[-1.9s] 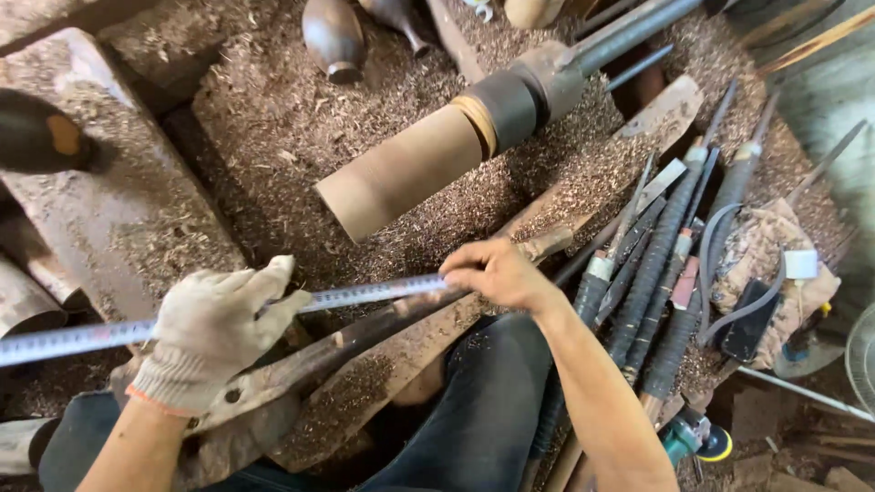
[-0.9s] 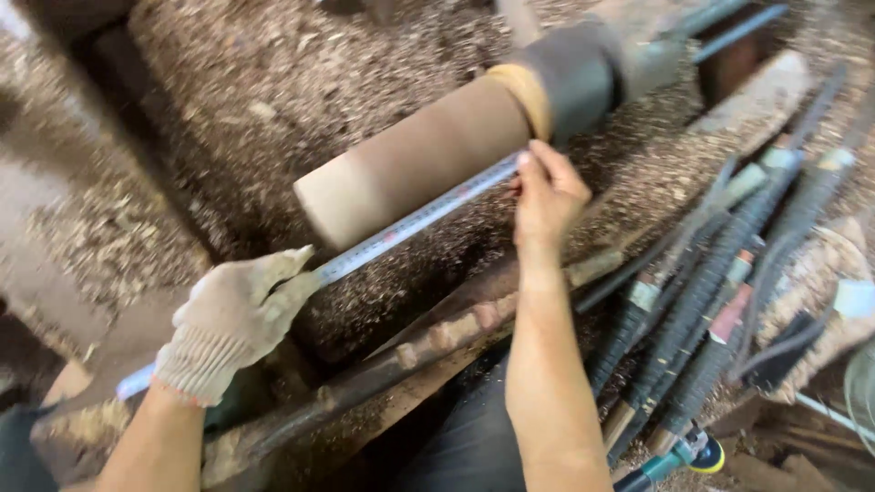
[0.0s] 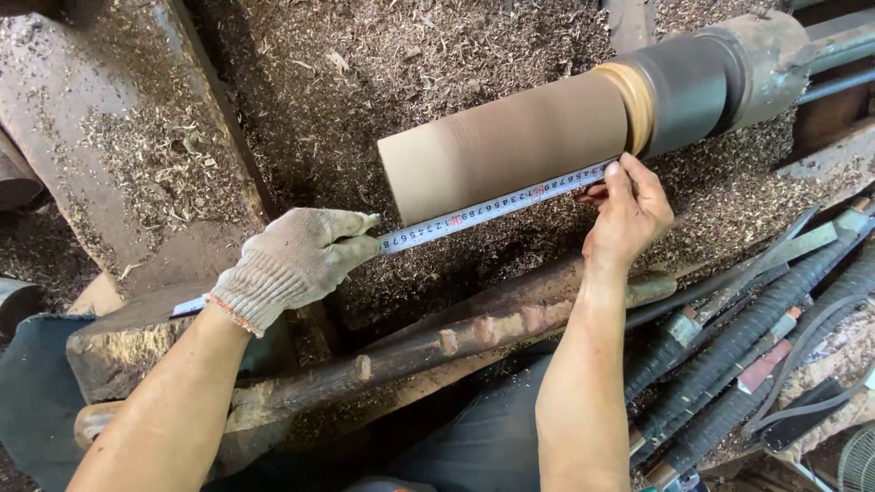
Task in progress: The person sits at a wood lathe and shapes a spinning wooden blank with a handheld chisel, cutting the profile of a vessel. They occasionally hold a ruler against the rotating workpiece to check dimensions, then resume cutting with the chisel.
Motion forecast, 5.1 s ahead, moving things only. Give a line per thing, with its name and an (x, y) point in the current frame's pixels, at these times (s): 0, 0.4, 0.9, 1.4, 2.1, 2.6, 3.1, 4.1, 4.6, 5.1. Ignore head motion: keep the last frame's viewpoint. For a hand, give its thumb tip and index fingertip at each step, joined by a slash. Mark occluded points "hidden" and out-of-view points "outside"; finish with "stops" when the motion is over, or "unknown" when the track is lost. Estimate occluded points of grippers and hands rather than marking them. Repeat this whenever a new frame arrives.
flexible steel ruler: (399, 241) (446, 343) (699, 399) (726, 361) stops
turning chisel with black wrapped handle and metal ferrule: (654, 362) (654, 362) (654, 362) (636, 383) outside outside (414, 491) (394, 465) (396, 474) (392, 468)
notched wooden tool-rest bar with holes: (383, 364) (383, 364) (393, 281) (311, 300) (274, 294) (381, 272) (471, 284) (454, 288) stops
left hand: (378, 249)/(374, 225) (422, 330)/(405, 314) (334, 343)/(359, 246) (243, 336)/(302, 264) (437, 210)/(400, 116) (329, 273)/(379, 241) (415, 290)/(460, 278) (395, 292)/(404, 278) (392, 292)/(412, 280) (393, 289)/(413, 276)
right hand: (615, 165)/(624, 152) (529, 375)/(535, 368) (618, 435)/(655, 439) (556, 429)/(600, 420) outside unknown

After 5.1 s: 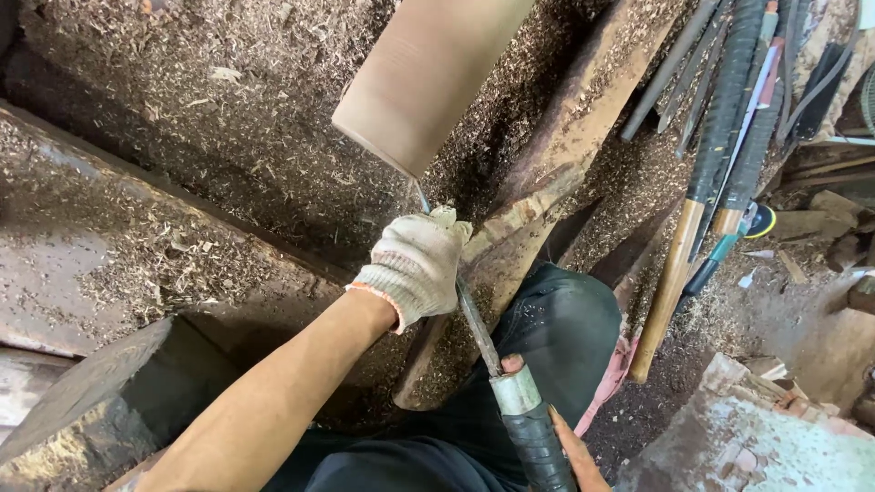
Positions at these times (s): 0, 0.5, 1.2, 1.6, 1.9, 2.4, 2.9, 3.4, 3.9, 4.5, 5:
turning chisel with black wrapped handle and metal ferrule: (520, 405) (522, 404) (520, 406) (518, 403) (517, 405) (513, 399) (511, 392) (510, 391) (506, 386) (511, 376) (502, 375)
notched wooden tool-rest bar with holes: (481, 238) (479, 241) (479, 240) (478, 237) (474, 239) (474, 235) (471, 238) (466, 239) (465, 237) stops
left hand: (437, 277)/(444, 253) (428, 276)/(435, 254) (440, 278)/(455, 242) (440, 279)/(455, 240) (437, 277)/(449, 245) (433, 278)/(446, 245) (431, 274)/(448, 237) (428, 276)/(442, 242) (429, 270)/(444, 231) (420, 279)/(441, 222) (423, 276)/(440, 221)
right hand: (553, 434)/(549, 405) (553, 436)/(551, 403) (553, 435)/(549, 408) (552, 433)/(548, 406) (551, 433)/(546, 407) (545, 427)/(539, 402) (547, 407)/(534, 397) (542, 413)/(534, 396) (535, 418)/(527, 393) (533, 440)/(541, 385) (534, 403)/(523, 381)

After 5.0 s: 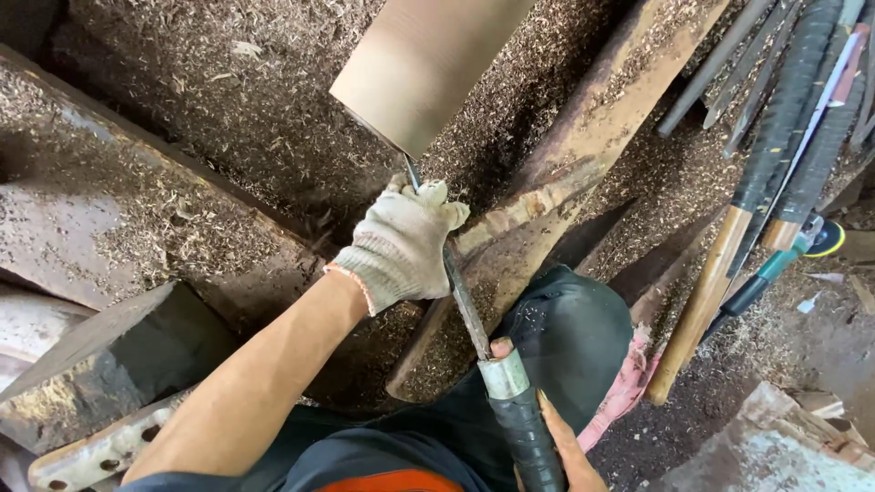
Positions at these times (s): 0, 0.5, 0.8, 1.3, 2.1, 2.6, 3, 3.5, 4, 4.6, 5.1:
turning chisel with black wrapped handle and metal ferrule: (507, 387) (503, 382) (509, 382) (513, 380) (501, 364) (500, 355) (501, 353) (499, 344) (496, 344) stops
notched wooden tool-rest bar with holes: (470, 239) (467, 239) (470, 238) (471, 237) (465, 225) (465, 225) (467, 224) (463, 222) stops
left hand: (424, 273)/(453, 218) (425, 281)/(457, 210) (423, 276)/(445, 217) (428, 272)/(456, 211) (424, 245)/(446, 216) (421, 256)/(411, 242) (425, 253)/(422, 241) (421, 260)/(415, 238) (417, 260)/(410, 238) (417, 253)/(421, 226) (419, 256)/(420, 223)
right hand: (545, 422)/(538, 397) (519, 455)/(546, 394) (526, 452)/(552, 396) (542, 436)/(545, 391) (527, 443)/(541, 380) (513, 458)/(531, 361) (512, 457)/(530, 360) (512, 452)/(527, 351) (510, 450)/(526, 352) (511, 442)/(526, 343) (512, 441)/(528, 345)

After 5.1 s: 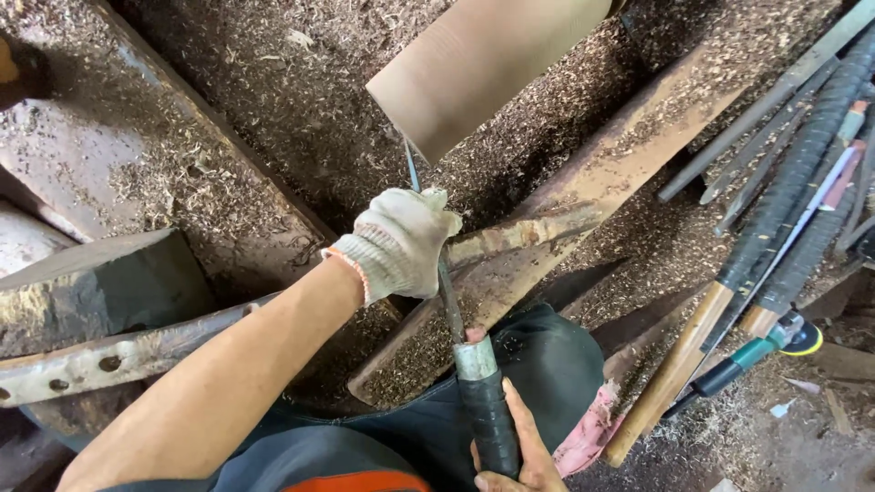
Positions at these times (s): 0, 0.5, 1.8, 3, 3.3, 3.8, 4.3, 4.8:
flexible steel ruler: (783, 242) (783, 242) (783, 242) (783, 242) (783, 242) (783, 242) (575, 253) (416, 261)
turning chisel with black wrapped handle and metal ferrule: (477, 372) (478, 369) (478, 357) (714, 351) stops
notched wooden tool-rest bar with holes: (459, 250) (457, 252) (458, 248) (428, 320) stops
left hand: (418, 275)/(425, 244) (417, 273)/(430, 237) (419, 274)/(435, 226) (301, 161)/(274, 133) (370, 148)/(342, 139) (384, 216)/(378, 206) outside/(414, 466) (402, 271)/(388, 241)
right hand: (474, 483)/(508, 386) (478, 477)/(510, 382) (486, 463)/(504, 364) (533, 303)/(528, 293) (632, 359)/(631, 345) (626, 372)/(635, 364) unknown

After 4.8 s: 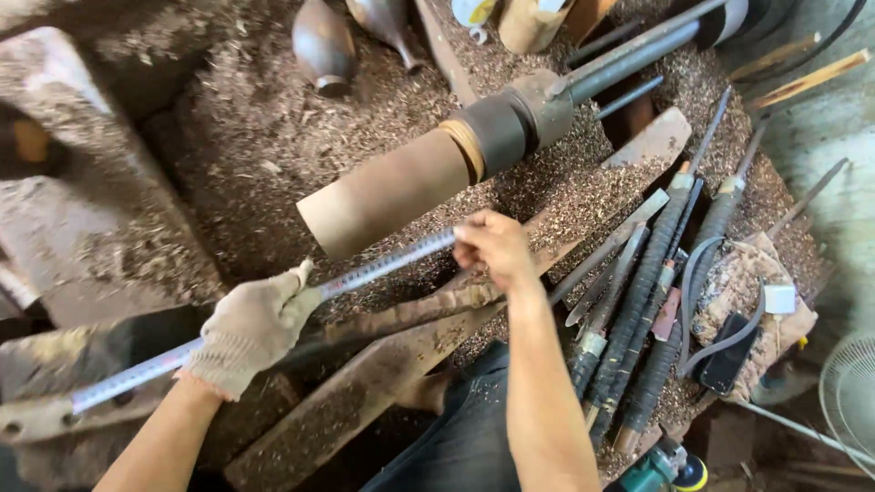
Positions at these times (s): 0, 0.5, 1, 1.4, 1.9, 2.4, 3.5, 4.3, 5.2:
flexible steel ruler: (325, 291) (326, 225) (305, 242) (303, 239) (298, 244) (297, 246) (463, 184) (365, 210) (318, 218)
left hand: (312, 296)/(304, 275) (322, 268)/(311, 266) (315, 267)/(312, 274) (310, 264)/(304, 252) (311, 269)/(306, 263) (313, 267)/(309, 260) (322, 295)/(318, 277) (343, 249)/(348, 239) (320, 261)/(331, 255)
right hand: (460, 232)/(459, 232) (465, 182)/(470, 171) (469, 178)/(474, 167) (470, 176)/(473, 166) (468, 174)/(471, 166) (469, 174)/(471, 166) (539, 194)/(517, 201) (379, 193)/(384, 186) (345, 197)/(349, 193)

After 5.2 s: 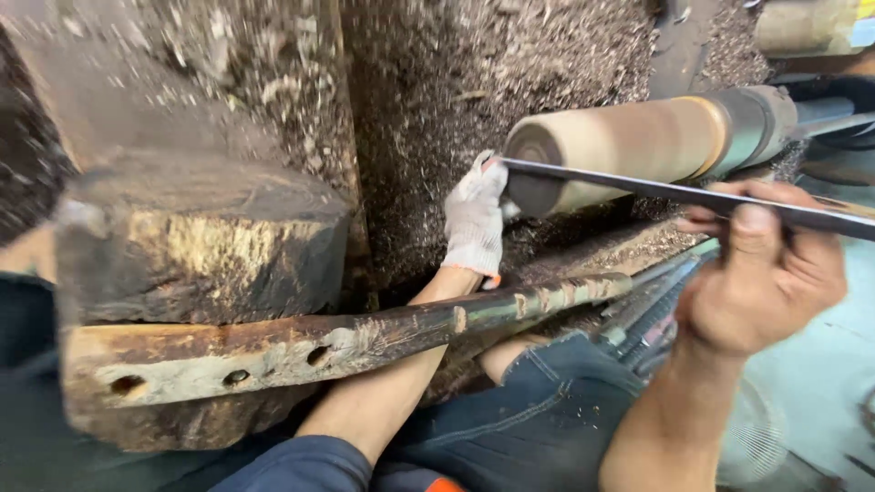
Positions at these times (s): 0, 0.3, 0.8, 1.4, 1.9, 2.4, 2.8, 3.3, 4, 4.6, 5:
flexible steel ruler: (690, 197) (770, 368) (644, 388) (704, 434) stops
turning chisel with black wrapped handle and metal ferrule: (715, 383) (715, 383) (715, 383) (631, 427) outside outside outside outside outside outside outside
notched wooden tool-rest bar with holes: (390, 335) (390, 335) (390, 335) (390, 335) (511, 285) (466, 288) (443, 308) (395, 290) (579, 292) stops
left hand: (498, 171)/(501, 167) (497, 283)/(490, 272) (615, 222)/(651, 155) (554, 202)/(572, 100) (490, 283)/(493, 231) (429, 271)/(431, 248) (555, 317)/(608, 311) (542, 310)/(573, 277) (549, 307)/(543, 278) (555, 306)/(549, 280) (553, 301)/(553, 274)
right hand: (761, 207)/(753, 199) outside/(864, 362) (594, 398)/(607, 392) (479, 404)/(520, 411) outside/(714, 483) outside outside/(500, 454) outside/(532, 453) outside/(554, 427) outside/(575, 424) outside/(553, 426)

